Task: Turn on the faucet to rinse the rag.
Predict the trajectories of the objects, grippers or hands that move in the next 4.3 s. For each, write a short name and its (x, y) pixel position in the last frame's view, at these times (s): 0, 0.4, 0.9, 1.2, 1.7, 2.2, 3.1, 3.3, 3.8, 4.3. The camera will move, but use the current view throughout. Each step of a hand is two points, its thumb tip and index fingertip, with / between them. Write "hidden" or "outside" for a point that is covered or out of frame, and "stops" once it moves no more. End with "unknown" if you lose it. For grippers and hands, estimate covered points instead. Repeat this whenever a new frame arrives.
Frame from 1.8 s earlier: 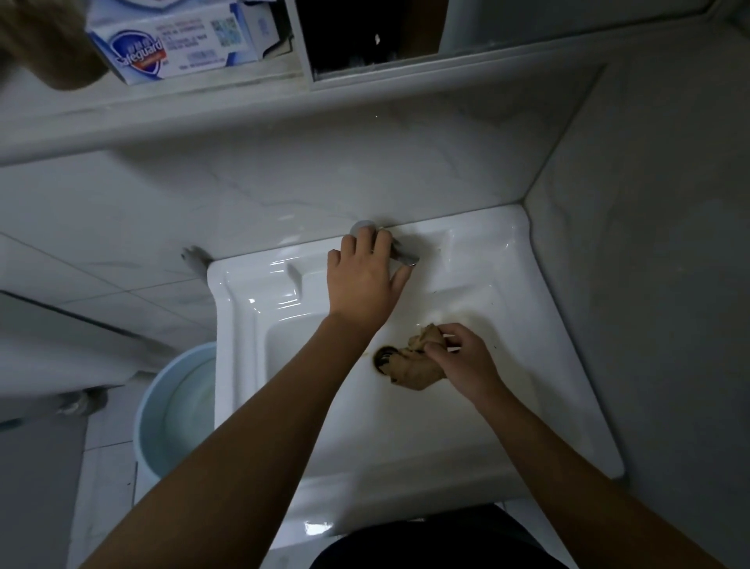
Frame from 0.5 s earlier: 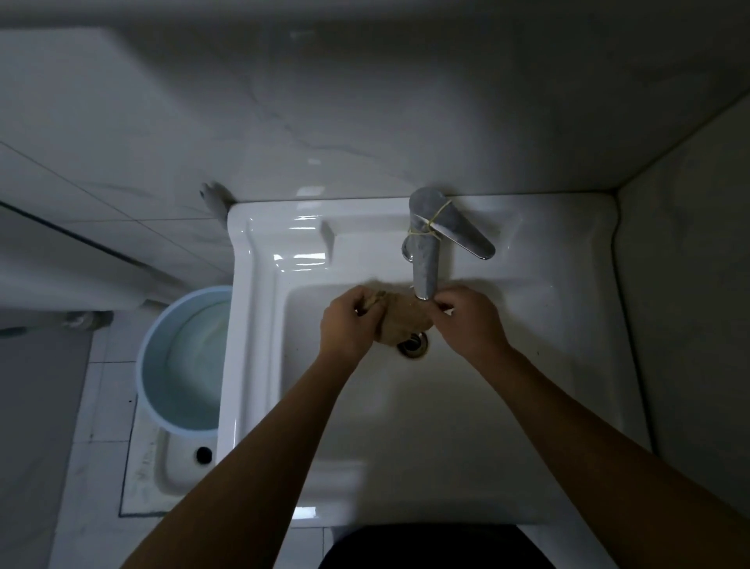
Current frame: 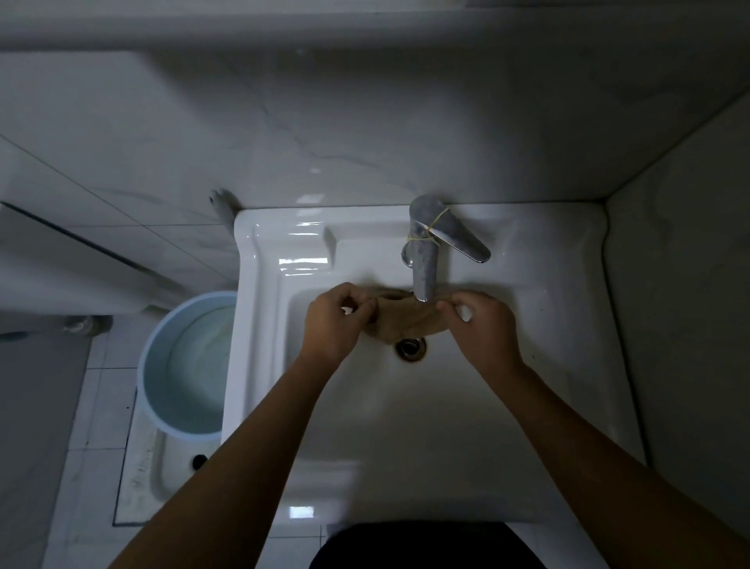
brown rag: (404, 318) (403, 339) (422, 338) (410, 319) (415, 326) (410, 323) (418, 327) (417, 327) (406, 331) (407, 332)
left hand: (371, 306)/(369, 310) (357, 318)/(360, 321) (408, 331)/(409, 334) (386, 293)/(379, 308) (389, 300)/(408, 324) (381, 293)/(386, 298) (410, 291)/(424, 305) (407, 292)/(422, 308) (399, 293)/(400, 317) (399, 294)/(396, 321)
right hand: (442, 303)/(444, 310) (426, 306)/(416, 304) (440, 280)/(433, 290) (416, 311)/(421, 313) (423, 285)/(412, 298) (444, 301)/(436, 301) (442, 303)/(430, 301) (447, 304)/(438, 306) (489, 247)/(470, 260) (473, 245)/(463, 261)

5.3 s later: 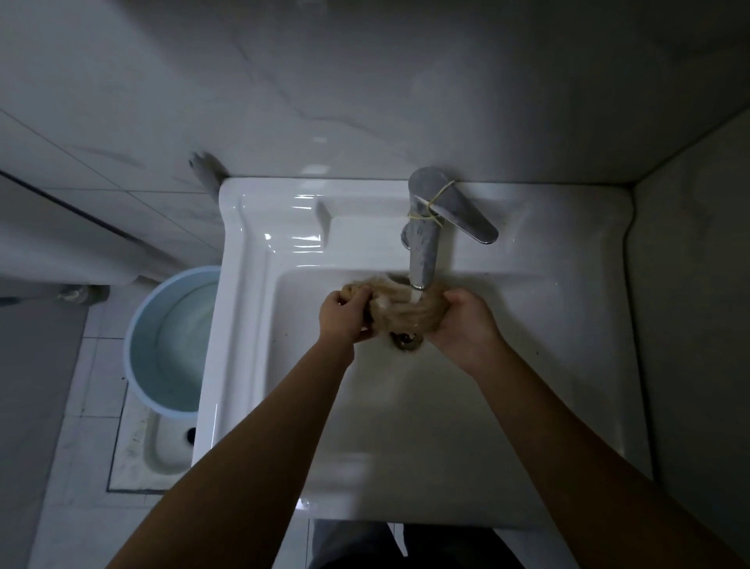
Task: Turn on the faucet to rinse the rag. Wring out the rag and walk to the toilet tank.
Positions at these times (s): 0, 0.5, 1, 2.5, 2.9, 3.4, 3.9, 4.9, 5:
brown rag: (401, 309) (400, 325) (405, 318) (403, 314) (409, 313) (401, 324) (407, 318) (374, 344) (373, 344)
left hand: (369, 287)/(366, 296) (388, 288)/(398, 300) (396, 288)/(380, 289) (404, 286)/(416, 294) (390, 299)/(393, 310) (399, 284)/(408, 302) (407, 276)/(428, 291) (355, 308)/(385, 326) (354, 322)/(376, 325)
right hand: (438, 296)/(417, 287) (423, 300)/(425, 306) (420, 296)/(416, 314) (415, 293)/(410, 300) (425, 298)/(423, 291) (406, 313)/(404, 316) (440, 300)/(435, 295) (483, 253)/(468, 272) (486, 252)/(469, 273)

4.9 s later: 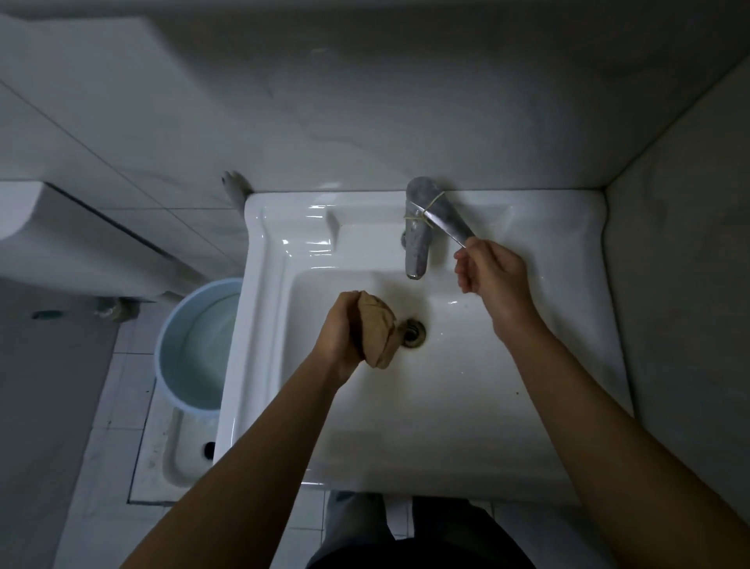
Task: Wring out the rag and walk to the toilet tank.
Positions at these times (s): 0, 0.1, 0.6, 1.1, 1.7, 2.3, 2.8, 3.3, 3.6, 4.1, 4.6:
brown rag: (376, 330) (375, 330) (384, 365) (376, 353) (370, 346) (385, 303) (394, 334) (428, 345) (431, 355) (401, 379) (361, 406)
left hand: (359, 297)/(386, 315) (358, 309)/(378, 314) (369, 356)/(369, 350) (342, 340)/(346, 305) (356, 355)/(357, 335) (367, 319)/(367, 295) (384, 351)/(374, 348) (406, 346)/(410, 347) (402, 344)/(412, 344) (367, 380)/(376, 372) (326, 406)/(335, 394)
right hand: (467, 244)/(456, 262) (469, 243)/(456, 262) (395, 322)/(364, 345) (367, 317)/(357, 341) (379, 366)/(389, 374) (375, 333)/(387, 328) (400, 340)/(412, 338) (419, 377)/(430, 349) (438, 377)/(433, 356) (425, 366)/(411, 358) (394, 395)/(392, 403)

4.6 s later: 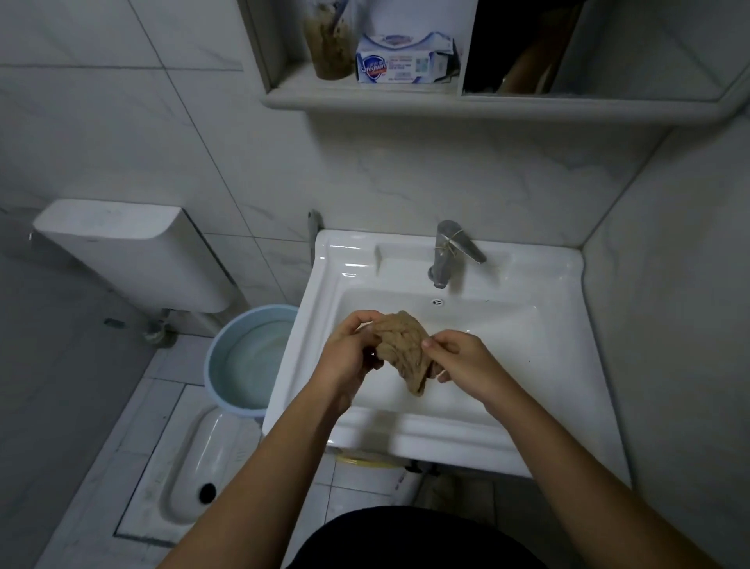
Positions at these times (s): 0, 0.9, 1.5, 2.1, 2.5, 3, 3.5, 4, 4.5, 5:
brown rag: (402, 345) (347, 393) (371, 383) (314, 448) (187, 566) outside outside outside outside outside
left hand: (379, 339)/(388, 327) (314, 403)/(330, 374) (361, 380)/(370, 357) (263, 407)/(263, 411) outside outside outside outside outside outside
right hand: (425, 342)/(422, 353) (373, 389)/(376, 381) (389, 374)/(374, 356) (314, 427)/(323, 411) outside outside outside outside outside outside

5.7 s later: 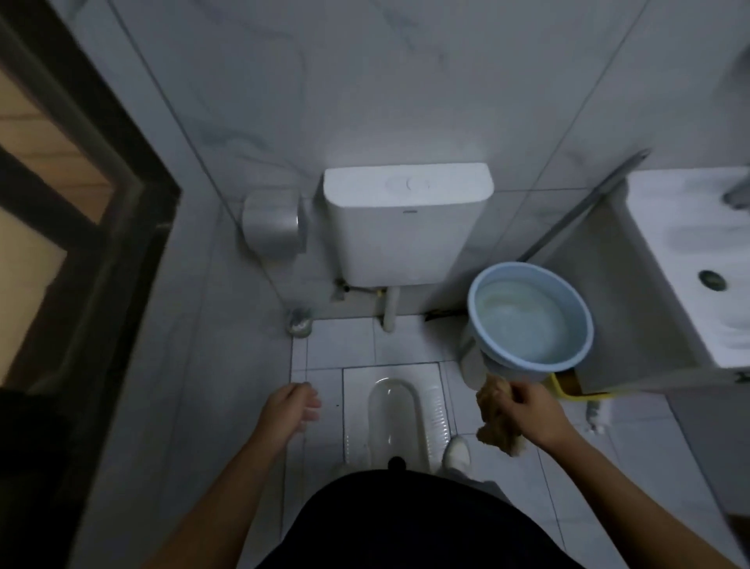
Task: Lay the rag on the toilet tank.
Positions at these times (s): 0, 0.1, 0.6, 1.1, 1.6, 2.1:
brown rag: (498, 415) (495, 405) (483, 214) (443, 257) (409, 194) (397, 197)
left hand: (308, 392)/(317, 400) (319, 370)/(327, 378) (392, 211)/(403, 188) (417, 222)/(409, 212) (362, 175)/(360, 160) (362, 207)/(357, 204)
right hand: (492, 393)/(498, 405) (496, 369)/(503, 379) (484, 203)/(476, 203) (478, 223)/(482, 216) (452, 163)/(457, 167) (441, 198)/(437, 175)

